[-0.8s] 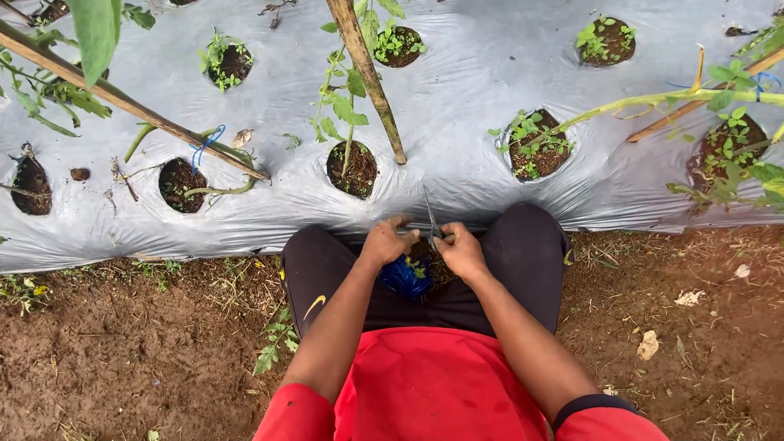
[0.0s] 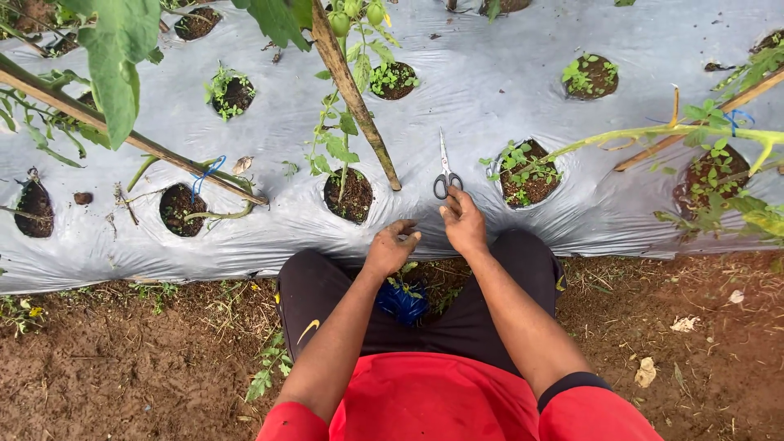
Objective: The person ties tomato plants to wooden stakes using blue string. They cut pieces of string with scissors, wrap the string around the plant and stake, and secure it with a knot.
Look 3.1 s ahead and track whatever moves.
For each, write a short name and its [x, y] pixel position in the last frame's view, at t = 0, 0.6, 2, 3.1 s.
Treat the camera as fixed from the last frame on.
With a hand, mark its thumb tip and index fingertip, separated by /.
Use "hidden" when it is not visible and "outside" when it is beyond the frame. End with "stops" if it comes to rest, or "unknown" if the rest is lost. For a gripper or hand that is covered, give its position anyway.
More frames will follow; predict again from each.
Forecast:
bundle of blue string: [402, 301] [402, 301] [441, 240] [461, 197]
left hand: [419, 235]/[416, 225] [371, 257]/[375, 254] [438, 230]/[439, 232] [443, 165]/[443, 166]
right hand: [443, 210]/[450, 188] [407, 268]/[403, 259] [446, 192]/[446, 175] [522, 119]/[524, 122]

